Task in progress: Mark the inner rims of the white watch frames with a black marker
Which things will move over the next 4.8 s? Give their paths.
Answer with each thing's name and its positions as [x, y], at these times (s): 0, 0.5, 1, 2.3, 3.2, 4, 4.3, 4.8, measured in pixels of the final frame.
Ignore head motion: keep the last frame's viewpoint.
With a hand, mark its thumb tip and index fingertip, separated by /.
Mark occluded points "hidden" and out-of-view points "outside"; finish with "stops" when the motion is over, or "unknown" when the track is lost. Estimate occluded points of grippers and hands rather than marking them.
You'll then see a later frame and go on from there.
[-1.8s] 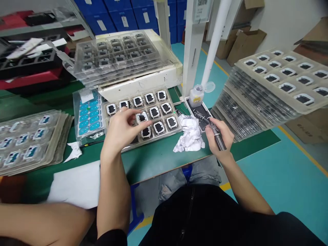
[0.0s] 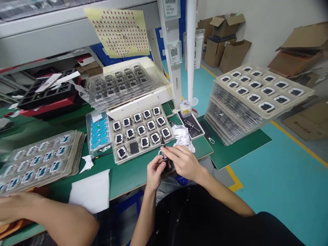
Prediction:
black marker: [167, 159] [152, 159] [152, 159] [162, 147] [173, 151] [179, 154] [185, 151] [200, 121]
crumpled stained white cloth: [182, 138] [178, 153] [178, 148] [180, 140] stops
left hand: [141, 159]/[143, 158] [125, 160]/[132, 162] [127, 160]/[133, 163] [135, 159]/[141, 162] [147, 155]/[146, 167] [155, 163]/[155, 171] [159, 161]/[159, 160] [136, 162]/[133, 157]
right hand: [150, 154]/[136, 147] [156, 145]/[153, 145] [157, 133]/[154, 131] [145, 136]/[139, 137] [159, 148]/[158, 149] [155, 139]/[156, 152] [173, 132]/[165, 158] [180, 103]/[176, 119]

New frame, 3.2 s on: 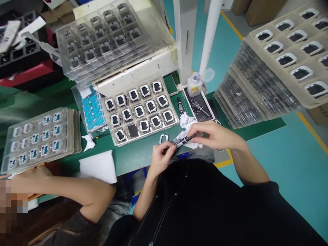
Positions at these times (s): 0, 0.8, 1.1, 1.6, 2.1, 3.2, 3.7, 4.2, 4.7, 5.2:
black marker: [180, 142] [188, 147] [196, 144] [229, 109] [203, 102] [200, 108] stops
black marker: [199, 109] [199, 109] [199, 109] [199, 109] hidden [206, 124] [225, 139] [261, 133] [255, 130] [240, 126]
small black marker cap: hidden hidden hidden hidden hidden [182, 120] [182, 111] [183, 102] [184, 95] [184, 95]
left hand: [151, 142]/[149, 152] [159, 152]/[158, 157] [163, 150]/[163, 146] [138, 146]/[135, 141] [137, 147]/[134, 142] [154, 132]/[155, 124] [179, 131]/[168, 146] [159, 102]/[152, 107] [141, 124]/[142, 122] [139, 142]/[136, 133]
right hand: [165, 138]/[163, 138] [162, 132]/[162, 144] [187, 124]/[171, 150] [203, 82]/[191, 103] [175, 99]/[170, 99] [178, 125]/[180, 125] [182, 129]/[191, 143] [254, 119]/[231, 126] [239, 112]/[221, 121] [209, 119]/[206, 120]

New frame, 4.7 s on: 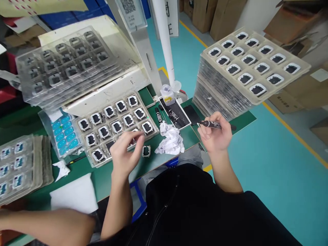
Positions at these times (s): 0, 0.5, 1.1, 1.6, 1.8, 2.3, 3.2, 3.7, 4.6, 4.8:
white watch frame: [146, 151] [147, 147] [149, 147] [142, 140] [142, 137] [146, 131] [162, 135] [168, 136] [149, 125] [145, 129]
black marker: [215, 125] [201, 123] [206, 123] [171, 128] [164, 120] [179, 124] [185, 140] [196, 121] [186, 135] [189, 135]
crumpled stained white cloth: [170, 140] [170, 140] [170, 140] [170, 140] [170, 140] [166, 131] [172, 132] [177, 128] [174, 128] [174, 128]
left hand: [118, 135]/[119, 133] [123, 153]/[118, 144] [127, 154]/[121, 148] [127, 150]/[115, 143] [128, 147]/[117, 137] [131, 141]/[122, 131] [145, 139]/[134, 130] [152, 141]/[141, 131] [133, 128]/[123, 119] [129, 134]/[119, 126]
right hand: [193, 113]/[186, 121] [171, 122]/[173, 123] [178, 115]/[173, 128] [140, 127]/[134, 125] [142, 126]/[135, 125] [146, 121]/[144, 123] [153, 132]/[144, 124] [161, 116]/[156, 116] [164, 132]/[155, 132] [162, 132]/[157, 132]

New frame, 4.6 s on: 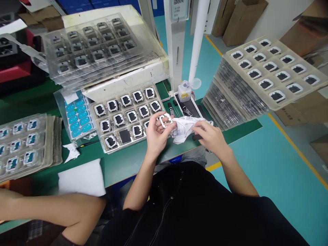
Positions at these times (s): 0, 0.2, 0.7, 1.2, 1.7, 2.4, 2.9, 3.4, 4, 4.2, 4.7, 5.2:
white watch frame: [166, 121] [162, 125] [173, 136] [180, 137] [168, 140] [171, 126] [183, 149] [164, 140] stops
black marker: [198, 136] [201, 136] [208, 132] [205, 116] [193, 120] [198, 133] [219, 124] [217, 78] [198, 79] [191, 90] [190, 92] [200, 81]
crumpled stained white cloth: [186, 128] [185, 128] [188, 128] [194, 140] [182, 137] [184, 133] [191, 125] [194, 111] [189, 106] [188, 107] [186, 109] [190, 107]
left hand: [151, 122]/[140, 113] [146, 127]/[135, 118] [157, 138]/[146, 128] [162, 137]/[154, 127] [143, 138]/[141, 131] [157, 139]/[145, 115] [170, 158]/[158, 140] [147, 147]/[137, 135] [147, 147]/[138, 136] [146, 147]/[137, 136] [146, 147]/[137, 135] [144, 145]/[135, 135]
right hand: [177, 131]/[167, 130] [174, 130]/[169, 130] [179, 125]/[174, 124] [164, 117]/[173, 118] [169, 111]/[166, 114] [159, 141]/[150, 123] [182, 117]/[177, 117] [177, 83]/[179, 83] [166, 86]/[164, 79] [159, 95]/[161, 82] [159, 96]/[162, 83] [167, 87]/[164, 75]

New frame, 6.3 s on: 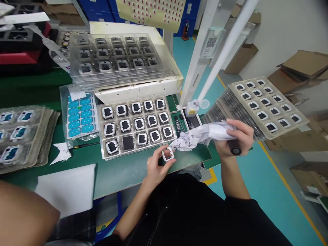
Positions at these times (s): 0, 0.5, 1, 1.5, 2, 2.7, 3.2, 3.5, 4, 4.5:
white watch frame: [168, 154] [163, 143] [202, 156] [189, 149] [175, 144] [177, 145] [177, 144] [175, 142] [173, 145] [176, 145]
black marker: [234, 146] [235, 138] [221, 133] [211, 127] [206, 141] [197, 139] [194, 139] [195, 139] [197, 134] [186, 140]
crumpled stained white cloth: [202, 135] [200, 137] [196, 135] [192, 135] [192, 141] [190, 144] [187, 145] [191, 146] [190, 142] [181, 140]
left hand: [149, 157]/[142, 145] [145, 145]/[138, 133] [189, 172]/[184, 145] [176, 161]/[169, 141] [166, 155]/[156, 137] [163, 151]/[158, 137] [159, 149]/[160, 137] [160, 149]/[158, 136] [164, 156]/[156, 139] [162, 152]/[156, 137]
right hand: [201, 131]/[201, 129] [189, 129]/[197, 129] [176, 132]/[186, 126] [175, 122]/[179, 123] [164, 138]/[178, 137] [159, 142]/[158, 139] [155, 145]/[158, 141] [158, 147]/[156, 140] [157, 137]/[170, 136] [162, 143]/[164, 138]

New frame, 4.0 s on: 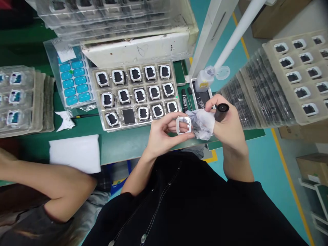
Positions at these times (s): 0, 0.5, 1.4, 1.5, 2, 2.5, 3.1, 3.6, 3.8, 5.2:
white watch frame: [183, 125] [186, 125] [176, 125] [175, 126] [163, 122] [156, 125] [152, 124] [152, 125] [152, 125] [156, 128]
black marker: [221, 112] [201, 120] [204, 110] [201, 114] [194, 120] [183, 130] [164, 126] [166, 127] [165, 127] [170, 129]
crumpled stained white cloth: [203, 124] [192, 122] [194, 121] [193, 121] [196, 108] stops
left hand: [171, 137]/[163, 116] [168, 132]/[164, 115] [167, 138]/[153, 117] [165, 140]/[152, 117] [155, 133]/[140, 112] [147, 136]/[136, 123] [144, 133]/[137, 123] stops
right hand: [165, 113]/[181, 113] [169, 121]/[173, 116] [179, 113]/[175, 108] [179, 116]/[171, 108] unknown

